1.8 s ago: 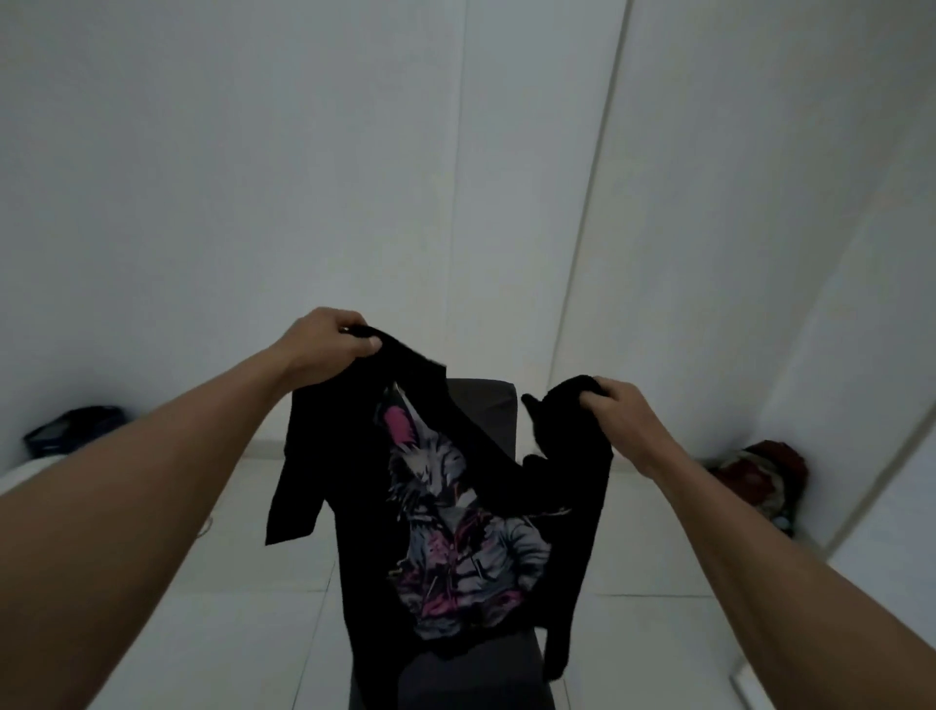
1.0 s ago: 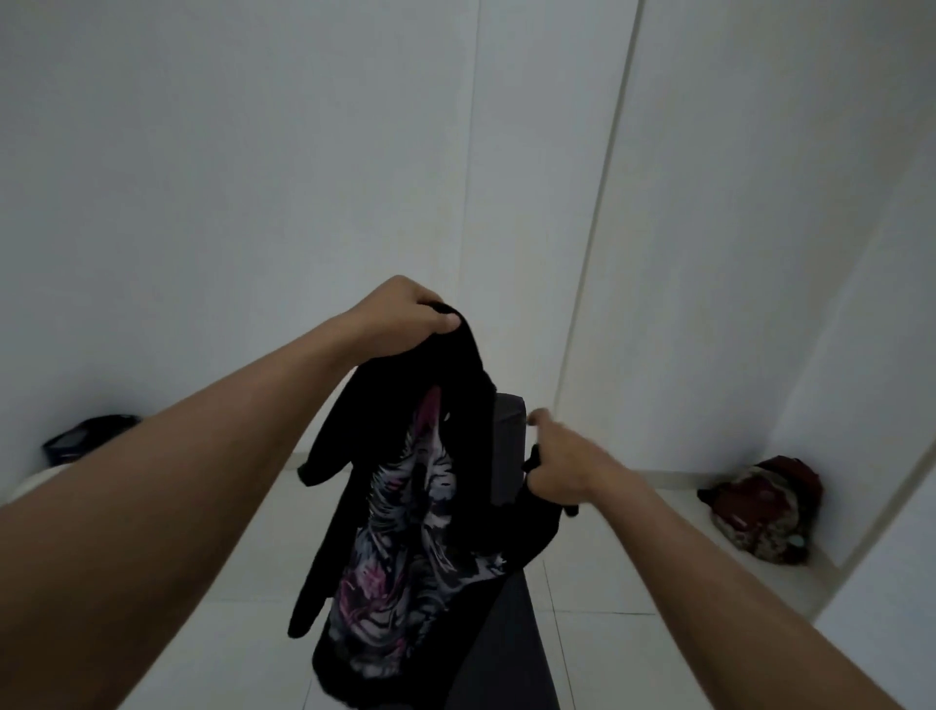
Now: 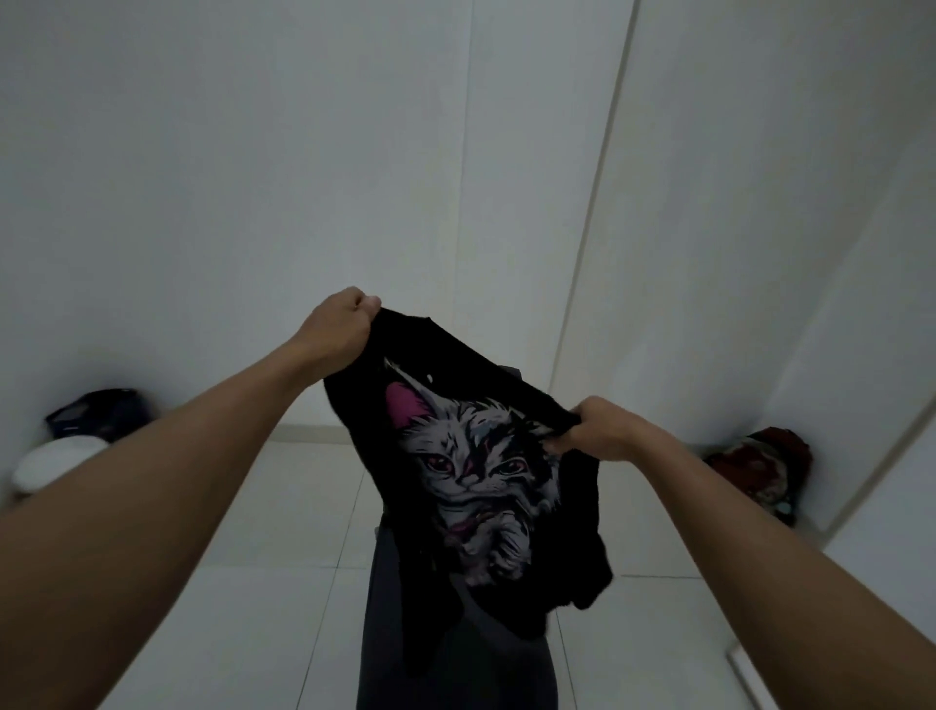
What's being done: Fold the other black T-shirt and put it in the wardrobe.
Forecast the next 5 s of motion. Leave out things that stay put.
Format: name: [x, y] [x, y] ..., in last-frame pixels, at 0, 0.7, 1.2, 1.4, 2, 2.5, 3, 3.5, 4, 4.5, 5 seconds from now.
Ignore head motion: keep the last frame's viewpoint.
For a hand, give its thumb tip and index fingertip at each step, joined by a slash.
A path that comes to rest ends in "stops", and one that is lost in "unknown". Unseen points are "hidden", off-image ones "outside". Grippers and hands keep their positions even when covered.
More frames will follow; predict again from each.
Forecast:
black T-shirt with cat print: [471, 483] [485, 575] [498, 672] [498, 700] [460, 662] [458, 625] [453, 634] [444, 620] [446, 624] [431, 612] [429, 617]
left hand: [378, 293]/[373, 320] [382, 433]/[371, 440] [364, 564]/[347, 582] [346, 562]/[344, 582] [386, 546]/[380, 550] [410, 558]/[403, 549] [412, 589]/[417, 563] [420, 585]/[439, 572] [399, 581]/[410, 573] [384, 574]/[388, 564] [366, 595]/[374, 593]
right hand: [549, 451]/[561, 447] [627, 503]/[620, 509] [629, 572]/[657, 604] [609, 590]/[618, 616] [537, 542]/[542, 549] [498, 542]/[507, 530] [476, 596]/[494, 573] [472, 621]/[500, 617] [426, 671]/[450, 681] [369, 672]/[407, 688] outside/[391, 700]

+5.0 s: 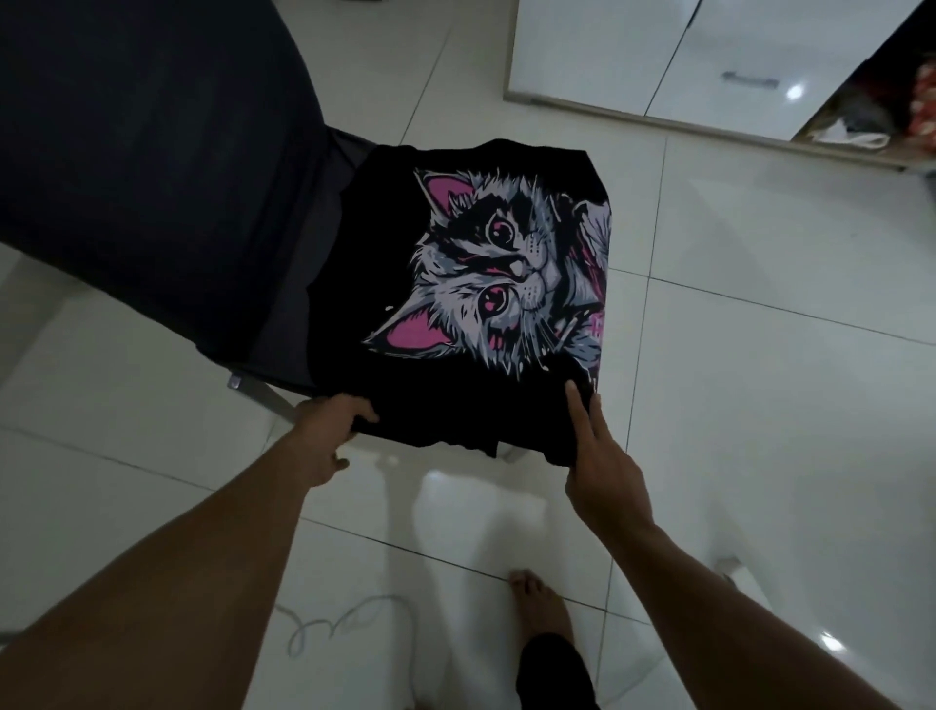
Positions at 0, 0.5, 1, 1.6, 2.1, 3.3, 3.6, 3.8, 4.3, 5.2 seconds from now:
black T-shirt with cat print: [468, 300] [473, 288] [487, 258] [477, 270] [472, 268] [481, 254] [482, 253] [486, 256] [493, 236] [475, 261]
left hand: [382, 412]/[370, 405] [352, 304]/[348, 324] [365, 180]/[350, 182] [393, 172]/[367, 164] [409, 148]/[382, 141] [377, 120]/[380, 131] [386, 115]/[386, 130] [373, 136]/[377, 159] [395, 69]/[407, 72] [373, 161]/[362, 182]
right hand: [583, 461]/[574, 381] [644, 423]/[631, 400] [654, 306]/[641, 310] [621, 208]/[631, 185] [576, 171]/[568, 150] [617, 245]/[618, 231] [626, 283]/[628, 255] [648, 274]/[652, 266] [675, 206]/[658, 193] [619, 296]/[619, 292]

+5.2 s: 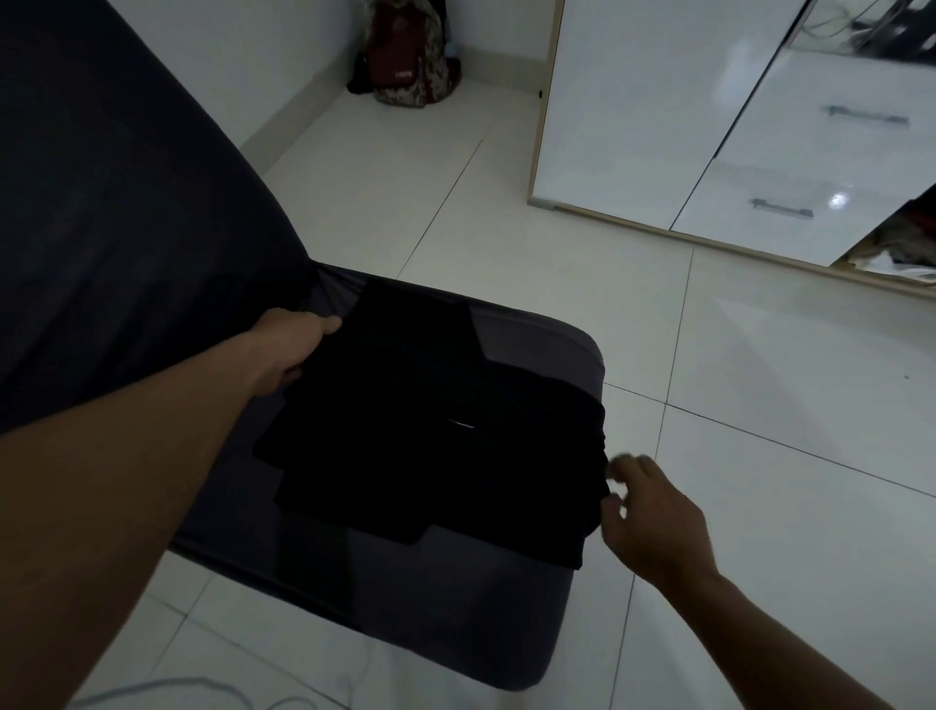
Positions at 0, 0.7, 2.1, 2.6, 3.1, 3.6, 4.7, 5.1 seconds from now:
black T-shirt with cat print: [439, 432] [424, 423] [410, 438] [422, 431] [453, 434] [463, 435] [496, 440] [500, 443]
left hand: [340, 317]/[331, 331] [331, 337]/[324, 314] [329, 405]/[332, 384] [342, 465]/[341, 427] [408, 437]/[362, 418] [411, 455]/[360, 427] [598, 531]/[568, 555] [584, 538]/[565, 556]
right hand: [604, 490]/[605, 483] [466, 362]/[483, 368] [450, 403]/[464, 419] [460, 446]/[458, 417] [441, 382]/[411, 357] [428, 387]/[398, 367] [592, 420]/[554, 404] [607, 500]/[601, 458]

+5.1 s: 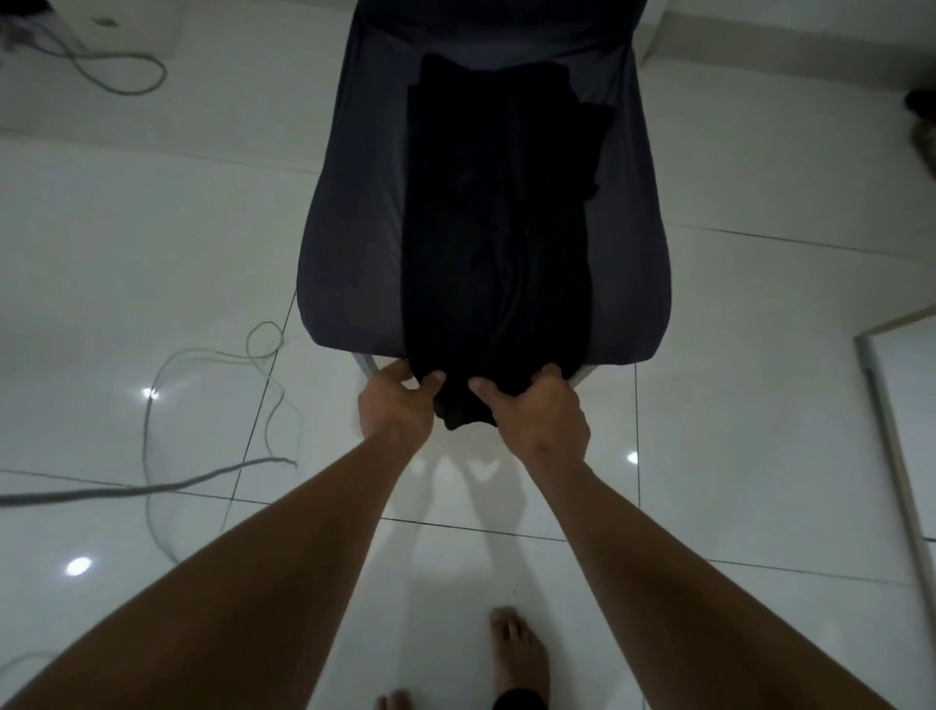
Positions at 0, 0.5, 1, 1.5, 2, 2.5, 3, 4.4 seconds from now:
black T-shirt with cat print: [500, 246] [495, 252] [496, 252] [494, 281] [501, 319] [515, 163] [499, 184] [499, 168]
left hand: [437, 366]/[418, 362] [420, 369]/[416, 363] [420, 394]/[419, 374] [423, 430]/[421, 424] [426, 470]/[408, 415] [447, 166]/[443, 161] [454, 91]/[449, 114] [442, 70]/[420, 137]
right hand: [478, 375]/[525, 382] [442, 401]/[470, 400] [514, 422]/[521, 416] [525, 436]/[521, 431] [601, 451]/[581, 427] [581, 180]/[572, 131] [559, 84]/[561, 103] [532, 105]/[566, 141]

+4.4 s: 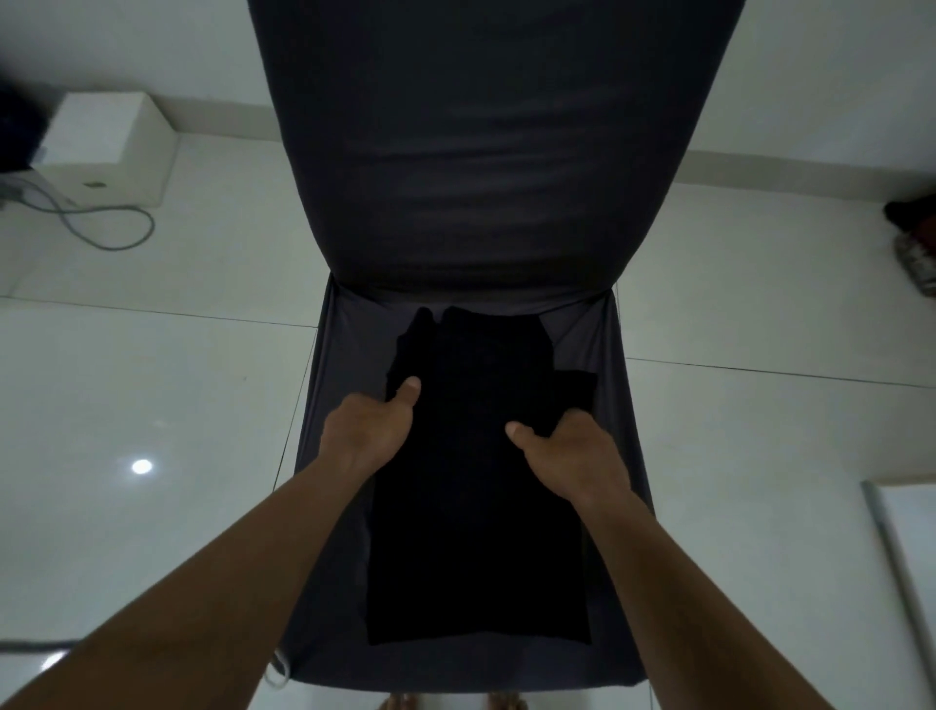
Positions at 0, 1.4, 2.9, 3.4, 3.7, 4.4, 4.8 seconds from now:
black T-shirt with cat print: [480, 476] [480, 498] hidden hidden hidden hidden hidden
left hand: [416, 376]/[396, 430] [488, 412]/[481, 389] unknown
right hand: [511, 416]/[548, 423] [530, 404]/[539, 383] unknown

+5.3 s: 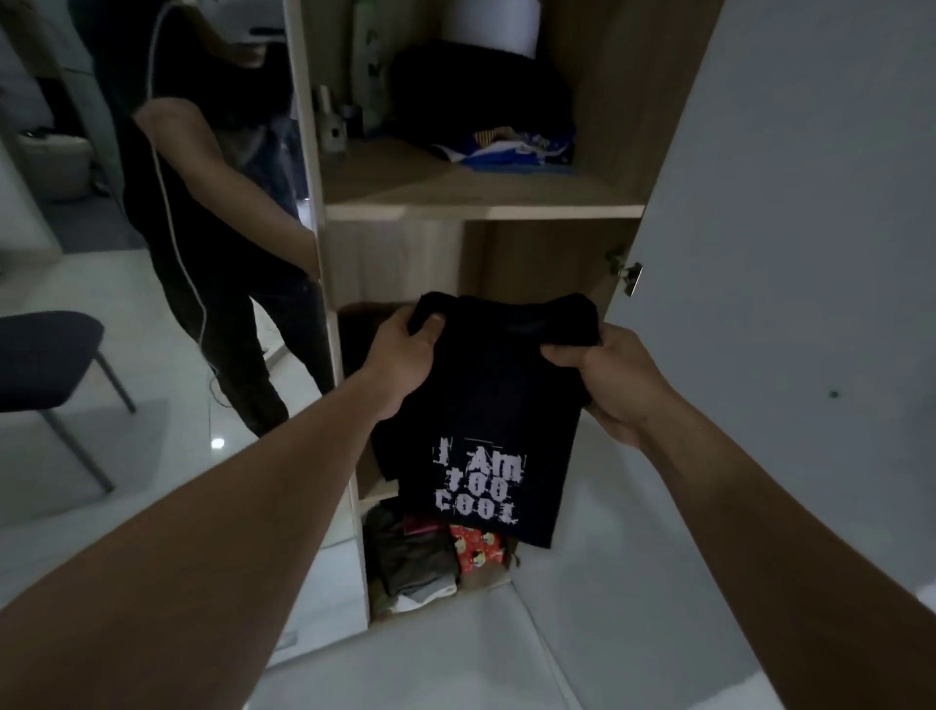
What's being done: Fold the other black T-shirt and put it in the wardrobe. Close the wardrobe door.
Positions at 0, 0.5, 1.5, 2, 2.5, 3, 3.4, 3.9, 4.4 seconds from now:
black T-shirt with cat print: [490, 417] [494, 354] [487, 396] [476, 398] [472, 396] [468, 398] [544, 443] stops
left hand: [438, 308]/[443, 312] [429, 294]/[422, 301] [430, 408]/[418, 390] [397, 408]/[372, 393] [388, 401]/[380, 392] [389, 412]/[389, 395] [426, 410]/[426, 389] [579, 332]/[573, 278] outside
right hand: [540, 351]/[542, 331] [478, 359]/[473, 346] [482, 400]/[491, 376] [470, 412]/[471, 390] [473, 408]/[475, 387] [470, 412]/[473, 389] [493, 408]/[495, 381] [675, 368]/[669, 311] unknown

